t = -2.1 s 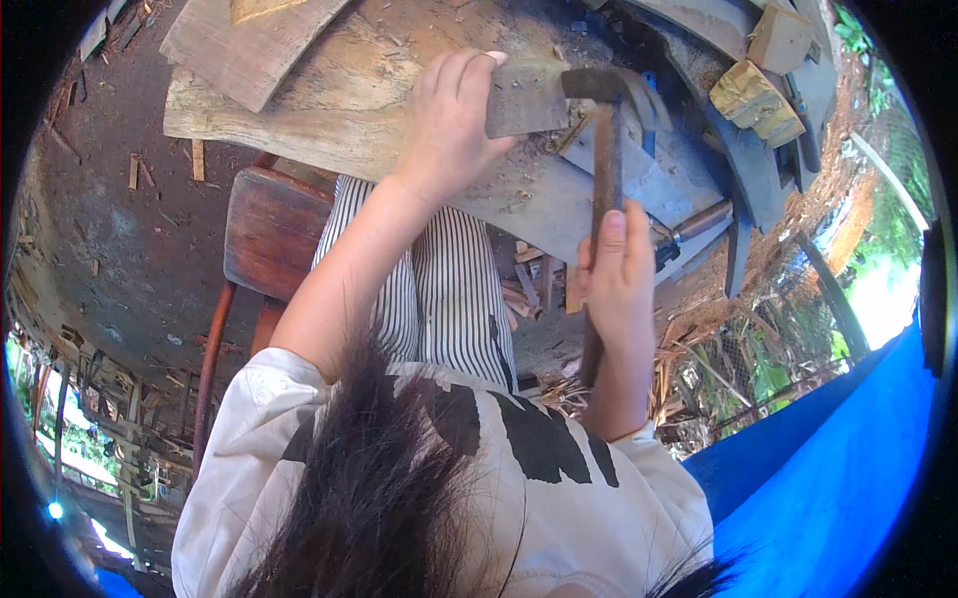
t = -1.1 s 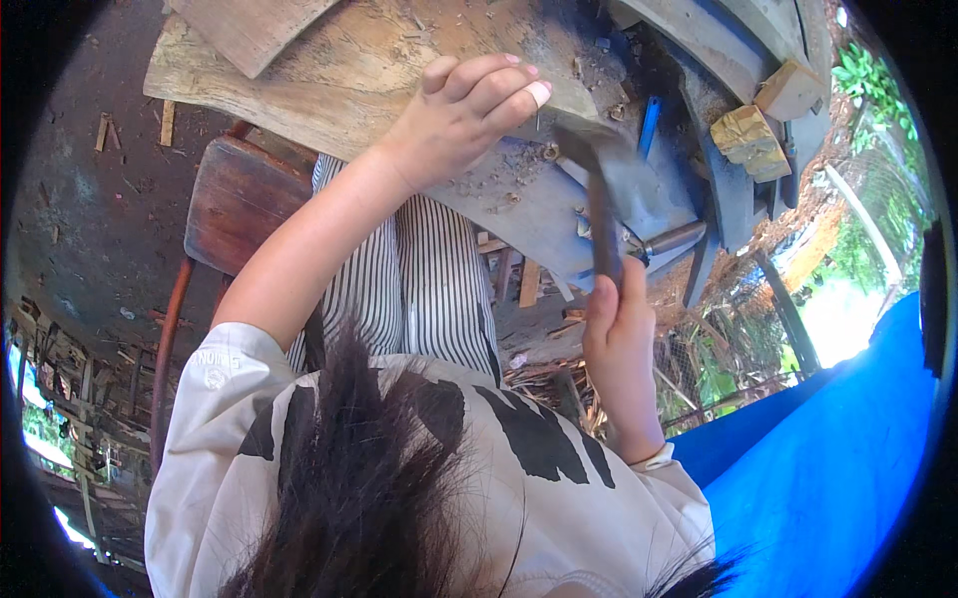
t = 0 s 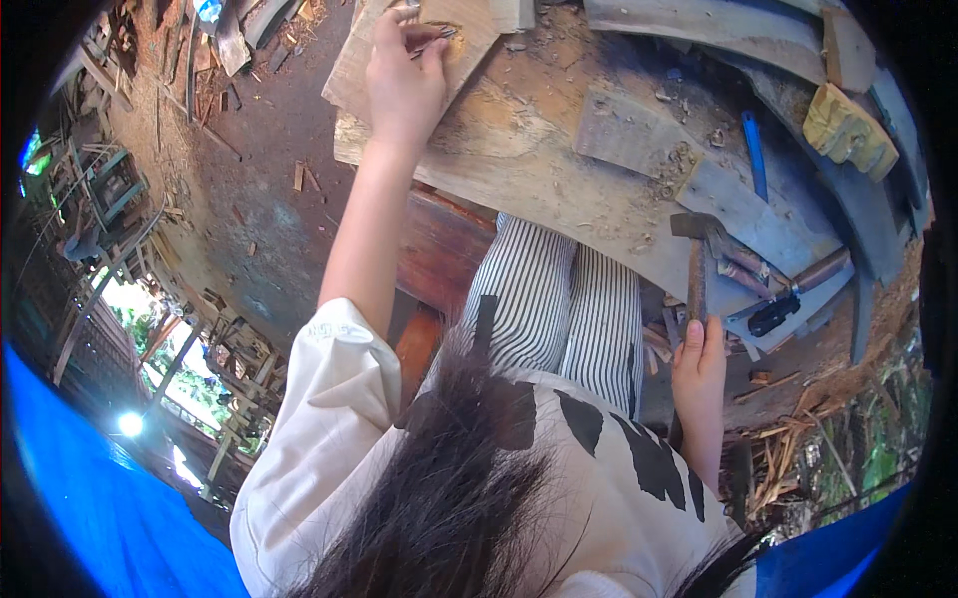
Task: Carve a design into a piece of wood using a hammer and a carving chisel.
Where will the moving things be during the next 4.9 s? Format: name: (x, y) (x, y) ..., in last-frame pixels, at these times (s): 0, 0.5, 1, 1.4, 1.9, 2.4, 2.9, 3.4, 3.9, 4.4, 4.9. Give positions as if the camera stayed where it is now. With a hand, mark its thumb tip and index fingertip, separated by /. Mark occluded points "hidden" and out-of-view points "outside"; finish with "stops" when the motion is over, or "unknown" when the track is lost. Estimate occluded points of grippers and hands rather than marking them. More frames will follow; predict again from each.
claw hammer with wooden handle: (698, 269) (702, 272) (697, 270) (693, 270) (692, 269) (726, 239) (695, 195) (728, 215) (736, 229) (702, 200) (728, 219)
small rectangular wood piece: (626, 132) (626, 132) (626, 132) (626, 132) (626, 132) (626, 132) (626, 132) (648, 134) (650, 142) (647, 141) (656, 130)
left hand: (444, 40)/(421, 16) (445, 35)/(448, 12) (556, 89)/(545, 37) (640, 127)/(664, 86) (658, 133)/(667, 83) (654, 131)/(639, 83) (646, 128)/(631, 72) (653, 145)/(639, 63) (653, 157)/(658, 73) (657, 170)/(659, 79) (677, 144)/(654, 74)
right hand: (693, 324)/(691, 321) (695, 322)/(699, 310) (685, 319)/(686, 318) (682, 319)/(684, 316) (679, 319)/(680, 315) (701, 294)/(713, 276) (687, 258)/(698, 244) (695, 276)/(709, 256) (691, 273)/(706, 250) (684, 255)/(699, 239) (698, 281)/(699, 262)

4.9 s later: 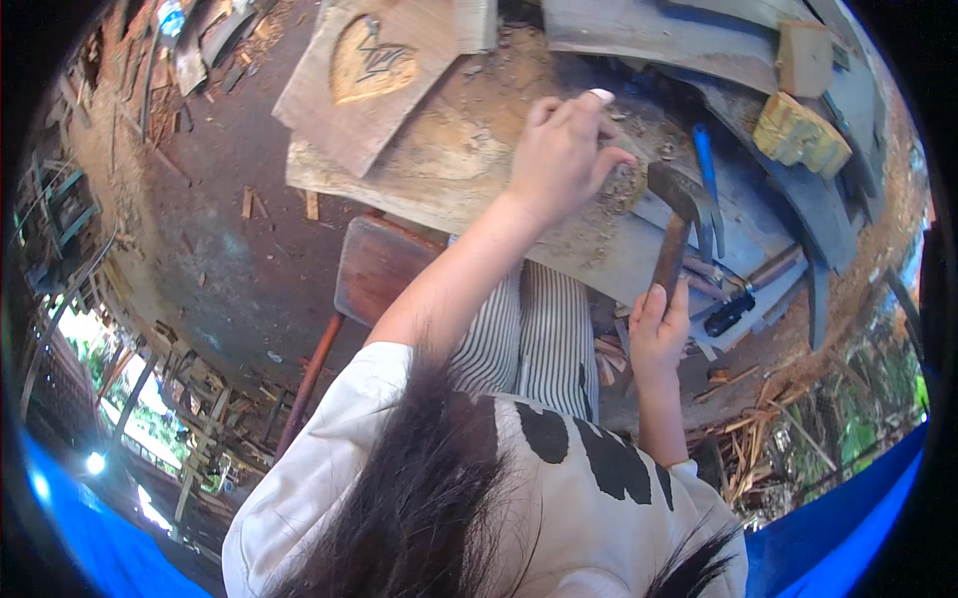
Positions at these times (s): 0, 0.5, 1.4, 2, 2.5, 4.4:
claw hammer with wooden handle: (678, 227) (662, 261) (653, 259) (652, 255) (651, 254) (600, 232)
small rectangular wood piece: (606, 147) (579, 150) stops
left hand: (628, 159)/(607, 93) (361, 81)/(329, 51) (407, 105)/(352, 65) (539, 151)/(516, 101) (534, 145)/(500, 101) (550, 178)/(509, 101)
right hand: (652, 289)/(651, 270) (642, 314)/(640, 304) (636, 307)/(640, 295) (636, 304)/(638, 298) (632, 305)/(630, 303) (584, 285)/(604, 257)

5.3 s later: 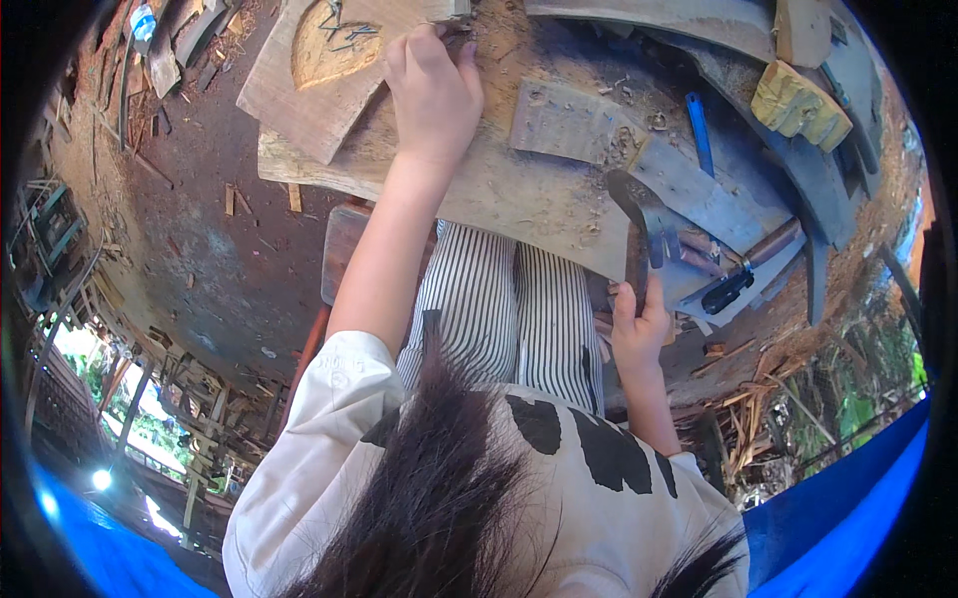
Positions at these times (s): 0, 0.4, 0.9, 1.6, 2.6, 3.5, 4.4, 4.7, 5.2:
claw hammer with wooden handle: (641, 239) (635, 232) (633, 236) (641, 232) (628, 217) (624, 203) (602, 187) (578, 190) (652, 218)
left hand: (474, 53)/(443, 25) (465, 57)/(443, 32) (493, 129)/(452, 82) (541, 125)/(500, 89) (538, 137)/(506, 101) (542, 133)/(524, 73) (545, 160)/(514, 56) (536, 137)/(515, 64) (387, 124)/(322, 95)
right hand: (620, 287)/(630, 273) (616, 285)/(625, 271) (615, 287)/(625, 276) (617, 285)/(618, 276) (606, 278)/(618, 263) (590, 259)/(612, 234) (583, 250)/(602, 234) (571, 251)/(587, 230) (626, 269)/(627, 259)

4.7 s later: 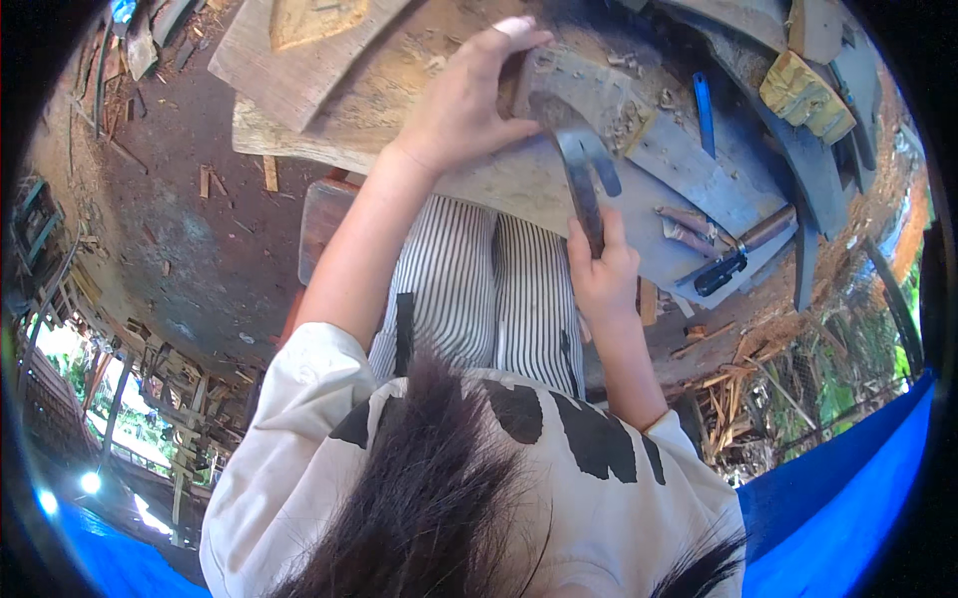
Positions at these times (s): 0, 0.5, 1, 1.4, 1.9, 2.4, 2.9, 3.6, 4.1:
claw hammer with wooden handle: (579, 164) (652, 198) (628, 190) (623, 186) (615, 184) (618, 181) (620, 183) (559, 222) (560, 188)
wooden board with carved heart: (307, 36) (307, 36) (327, 2) (323, 10) (389, 10) stops
left hand: (540, 106)/(525, 27) (376, 89)/(308, 57) (363, 29)/outside (267, 23)/(261, 5) (293, 97)/(256, 80) (513, 101)/(471, 47) (509, 108)/(471, 71) (519, 119)/(480, 77) (519, 117)/(489, 77)
right hand: (571, 228)/(587, 206) (625, 249)/(625, 239) (610, 235)/(611, 230) (610, 231)/(615, 220) (603, 229)/(606, 219) (602, 225)/(603, 216) (601, 226)/(602, 216) (558, 272)/(580, 238) (554, 239)/(577, 224)

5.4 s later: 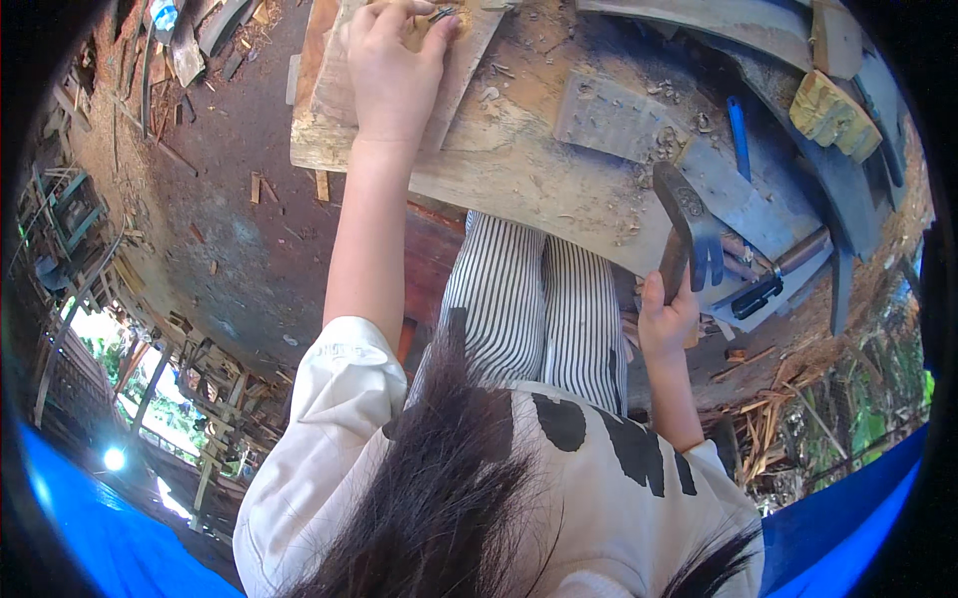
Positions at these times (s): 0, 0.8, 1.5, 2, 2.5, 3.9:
claw hammer with wooden handle: (683, 236) (676, 218) (677, 214) (624, 231) (643, 220) (641, 223)
left hand: (459, 24)/(414, 11) (553, 146)/(543, 141) (560, 148)/(564, 120) (569, 145)/(573, 118) (569, 144)/(577, 119) (569, 153)/(552, 74)
right hand: (649, 272)/(675, 241) (640, 267)/(648, 263) (639, 267)/(646, 255) (617, 278)/(636, 260) (625, 270)/(642, 252) (620, 280)/(638, 257)

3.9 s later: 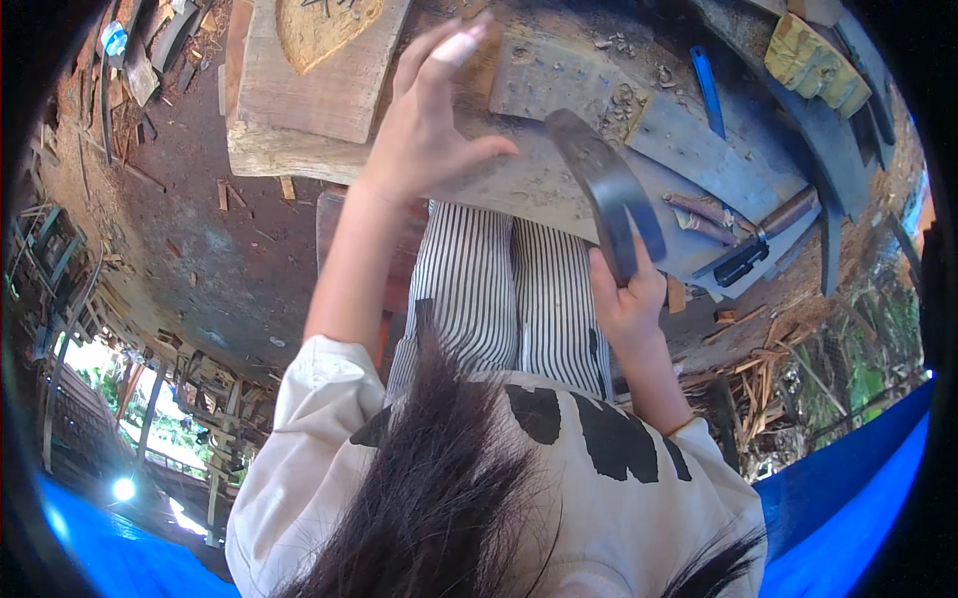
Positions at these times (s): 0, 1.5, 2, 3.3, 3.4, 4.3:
claw hammer with wooden handle: (606, 194) (651, 197) (647, 199) (630, 98) (629, 96) (614, 81)
left hand: (515, 125)/(481, 39) outside (500, 128)/(494, 68) (534, 161)/(506, 104) (546, 171)/(509, 94) (540, 96)/outside
right hand: (586, 258)/(606, 232) (625, 244)/(631, 239) (621, 246)/(629, 236) (556, 100)/(595, 101) stops

